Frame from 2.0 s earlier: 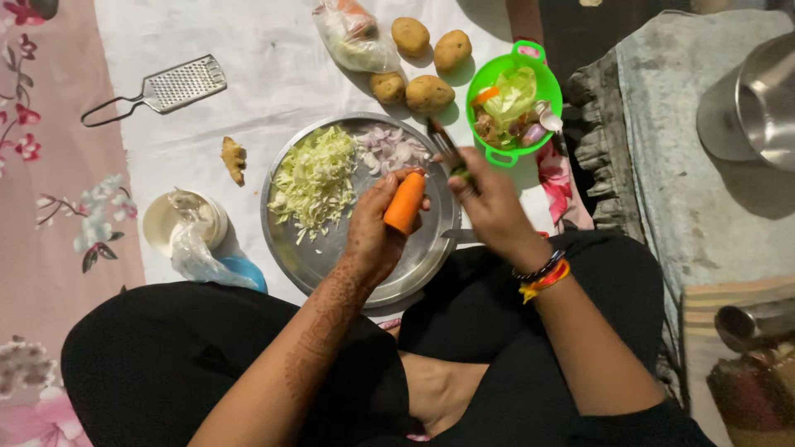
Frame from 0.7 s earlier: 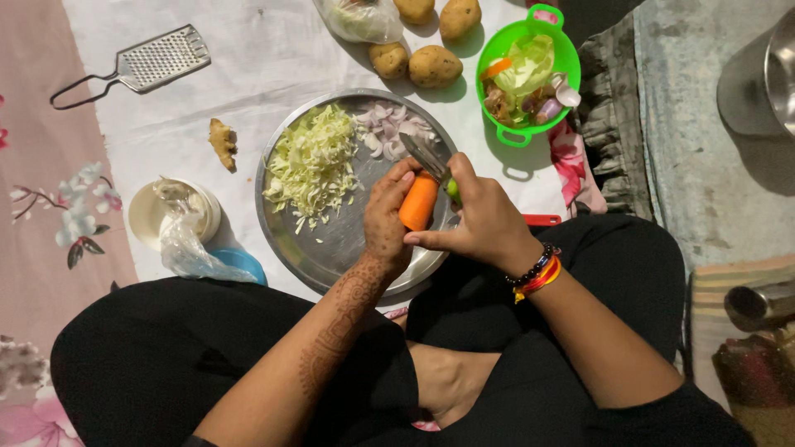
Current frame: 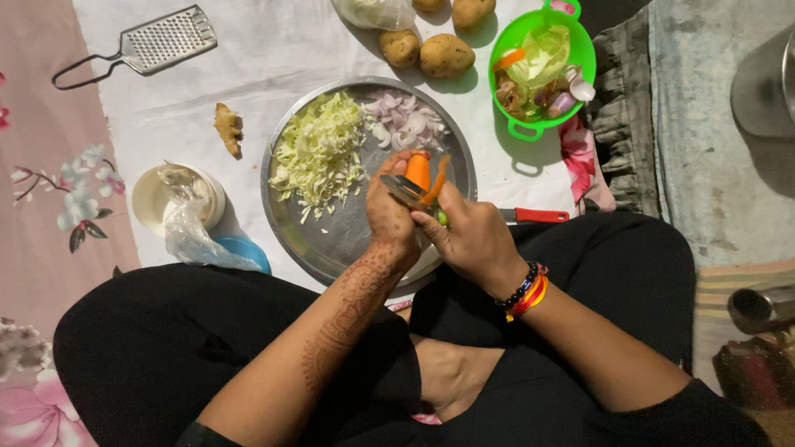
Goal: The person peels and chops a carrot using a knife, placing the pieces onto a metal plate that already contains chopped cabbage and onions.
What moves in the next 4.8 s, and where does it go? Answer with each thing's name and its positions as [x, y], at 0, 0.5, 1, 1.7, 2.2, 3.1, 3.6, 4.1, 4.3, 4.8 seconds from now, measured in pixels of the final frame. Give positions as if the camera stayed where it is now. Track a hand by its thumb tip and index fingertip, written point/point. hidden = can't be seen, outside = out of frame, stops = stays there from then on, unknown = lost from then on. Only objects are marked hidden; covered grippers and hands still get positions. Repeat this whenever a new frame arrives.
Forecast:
orange carrot: [416, 173] [415, 179] [420, 184] [426, 183] [426, 206] [414, 186] [408, 170] [414, 174] stops
green-handled peeler knife: [419, 200] [464, 187] [539, 87] [469, 161] [441, 179] [419, 223] [430, 202] [439, 200] [441, 203] [451, 177]
left hand: [397, 163]/[414, 155] [396, 160]/[413, 146] [401, 169]/[418, 154] [411, 161]/[432, 147] [410, 186]/[423, 172] [400, 174]/[415, 161] [394, 156]/[418, 143] [402, 161]/[429, 151] [397, 162]/[423, 151] [393, 170]/[407, 152]
right hand: [414, 220]/[438, 195] [446, 200]/[454, 192] [549, 80]/[538, 117] [460, 179]/[479, 173] [418, 247]/[451, 194] [427, 233]/[426, 206] [437, 217]/[437, 200] [432, 199]/[449, 199] [431, 201]/[452, 199] [447, 187]/[450, 177]

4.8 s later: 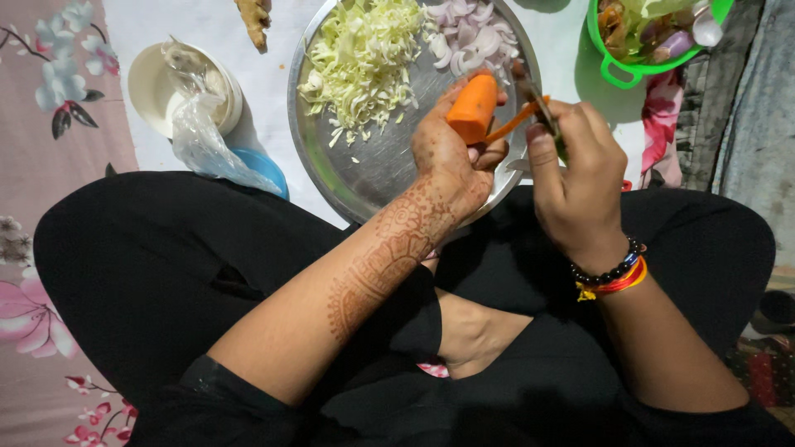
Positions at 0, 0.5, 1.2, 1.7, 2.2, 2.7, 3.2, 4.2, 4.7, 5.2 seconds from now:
orange carrot: [472, 107] [460, 101] [441, 92] [452, 95] [465, 92] [460, 87] [458, 89] [526, 144] [782, 57] [717, 64]
green-handled peeler knife: [542, 114] [526, 129] [473, 157] [511, 124] [515, 153] [478, 147] [492, 169] [571, 141] outside [783, 80]
left hand: [454, 94]/[477, 73] [439, 88]/[472, 72] [415, 83]/[448, 68] [427, 81]/[462, 76] [445, 76]/[479, 69] [442, 71]/[479, 69] [445, 73]/[482, 74] [516, 100]/[543, 102] outside outside
right hand: [534, 127]/[539, 115] [523, 134]/[522, 131] [483, 175]/[488, 146] [517, 152]/[505, 141] [518, 153]/[489, 143] [488, 159]/[500, 123] [508, 151]/[513, 145] [531, 167]/[554, 103] outside/[790, 54] [744, 62]/[738, 51]

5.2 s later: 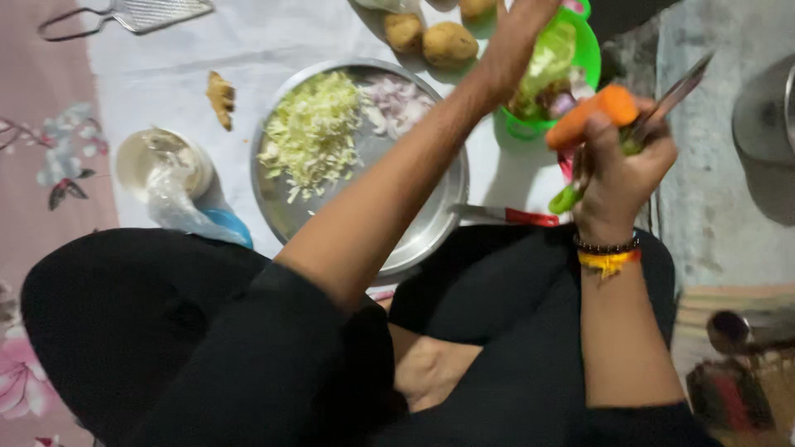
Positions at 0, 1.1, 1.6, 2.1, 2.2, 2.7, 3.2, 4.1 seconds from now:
orange carrot: [591, 117] [424, 200] [424, 207] [410, 185] [408, 186] [417, 178] [414, 186] [424, 187]
green-handled peeler knife: [642, 127] [460, 177] [451, 180] [412, 214] [406, 217] [401, 216] [420, 241] [577, 115]
left hand: [552, 39]/[559, 6] [411, 168]/[438, 160] [418, 172]/[442, 177] [392, 164]/[409, 172] [395, 166]/[406, 175] [398, 151]/[428, 151] [400, 150]/[429, 157] [416, 152]/[439, 156]
right hand: [605, 115]/[609, 105] [413, 249]/[465, 191] [404, 250]/[458, 185] [399, 237]/[424, 211] [401, 233]/[424, 215] [405, 228]/[423, 237] [423, 221]/[416, 251] [582, 81]/[562, 132]

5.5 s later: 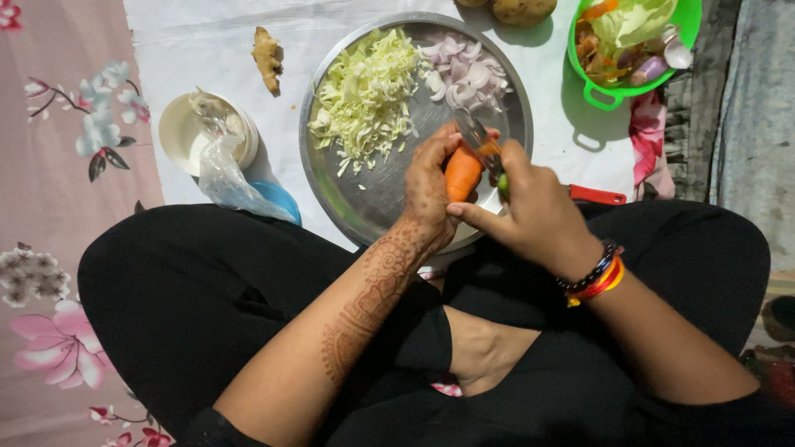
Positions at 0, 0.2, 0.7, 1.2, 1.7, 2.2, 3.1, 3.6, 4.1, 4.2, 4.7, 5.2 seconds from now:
orange carrot: [462, 173] [466, 156] [467, 149] [483, 167] [476, 154] [477, 165] [464, 145] [458, 145] [455, 148] [456, 148] [457, 149] [483, 158]
green-handled peeler knife: [488, 155] [461, 182] [456, 203] [640, 64] [575, 104] [510, 144] [551, 186] [625, 61] [528, 83] [528, 84] [532, 77] [702, 29]
carrot peel strip: hidden hidden hidden hidden hidden hidden [542, 162] [504, 107] [501, 104] [503, 104] [510, 97] hidden
left hand: [451, 139]/[478, 131] [447, 137]/[474, 131] [450, 121]/[480, 114] [476, 136]/[512, 123] [457, 124]/[492, 121] [461, 137]/[481, 127] [442, 120]/[479, 123] [435, 122]/[469, 115] [436, 124]/[461, 118] [437, 124]/[462, 118] [438, 126]/[466, 121] [480, 129]/[495, 123]
right hand: [453, 211]/[492, 153] [454, 212]/[473, 183] [458, 220]/[466, 203] [682, 16]/[631, 77] [536, 131]/[535, 150] [463, 217]/[517, 151] [556, 137]/[544, 159] [580, 78]/[595, 70] [514, 105]/[535, 84] [519, 101]/[532, 88] [516, 96]/[530, 80] [670, 35]/[680, 18]

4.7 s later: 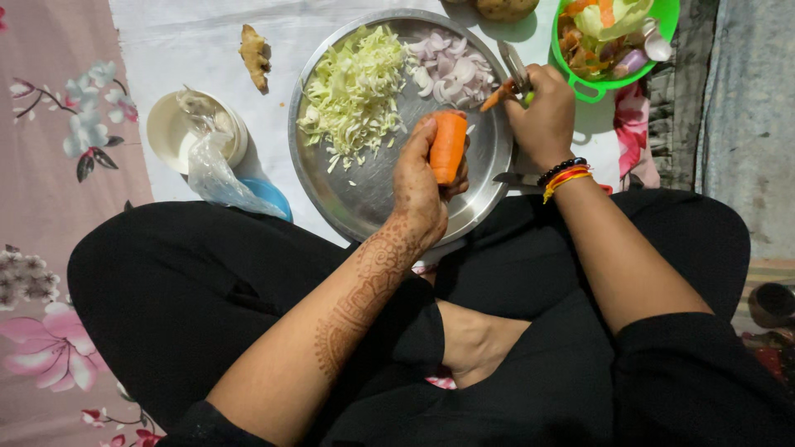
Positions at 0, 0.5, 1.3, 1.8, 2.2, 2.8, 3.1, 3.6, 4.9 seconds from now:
orange carrot: [447, 148] [472, 155] [465, 162] [460, 163] [442, 140] [445, 136] [453, 146] [465, 155] [435, 151]
green-handled peeler knife: [519, 77] [680, 27] [497, 126] [488, 130] [436, 170] [446, 183] [554, 162] [580, 129] [437, 183]
left hand: [428, 125]/[455, 120] [468, 127]/[482, 121] [455, 131]/[476, 112] [448, 123]/[466, 115] [421, 113]/[448, 124] [423, 98]/[456, 103] [437, 103]/[473, 115] [451, 117]/[494, 118] [414, 125]/[441, 126]
right hand: [505, 95]/[517, 80] [650, 33]/[658, 16] [466, 175]/[506, 123] [441, 211]/[497, 133] [431, 198]/[457, 182] [461, 190]/[455, 191] [554, 121]/[535, 155] [587, 67]/[565, 116] [436, 202]/[457, 182]

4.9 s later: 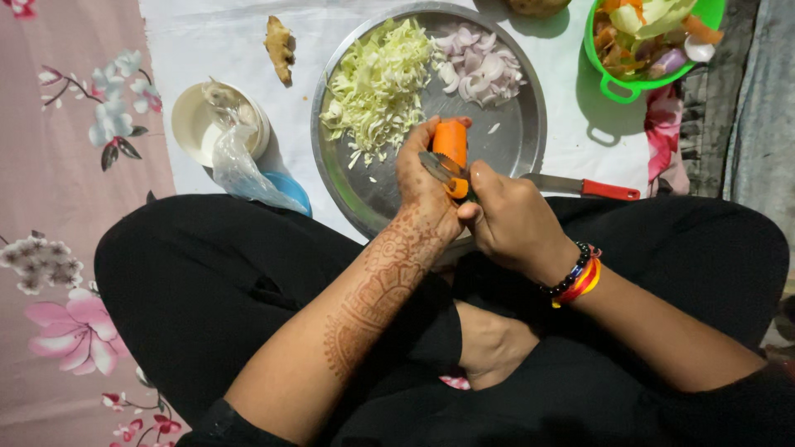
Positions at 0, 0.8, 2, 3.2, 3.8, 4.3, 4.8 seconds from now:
orange carrot: [450, 147] [458, 141] [480, 150] [450, 130] [452, 135] [469, 139] [466, 143]
green-handled peeler knife: [452, 180] [599, 123] [512, 115] [442, 179] [659, 59] [692, 16] [683, 21]
left hand: [429, 119]/[457, 120] [441, 93]/[480, 104] [474, 106]/[494, 104] [426, 85]/[463, 102] [434, 89]/[468, 103] [453, 90]/[489, 106] [454, 93]/[487, 113]
right hand: [451, 201]/[472, 180] [610, 60]/[591, 108] [471, 206]/[522, 131] [453, 192]/[459, 194] outside/[656, 71] [660, 32]/[674, 24] [647, 48]/[658, 40]

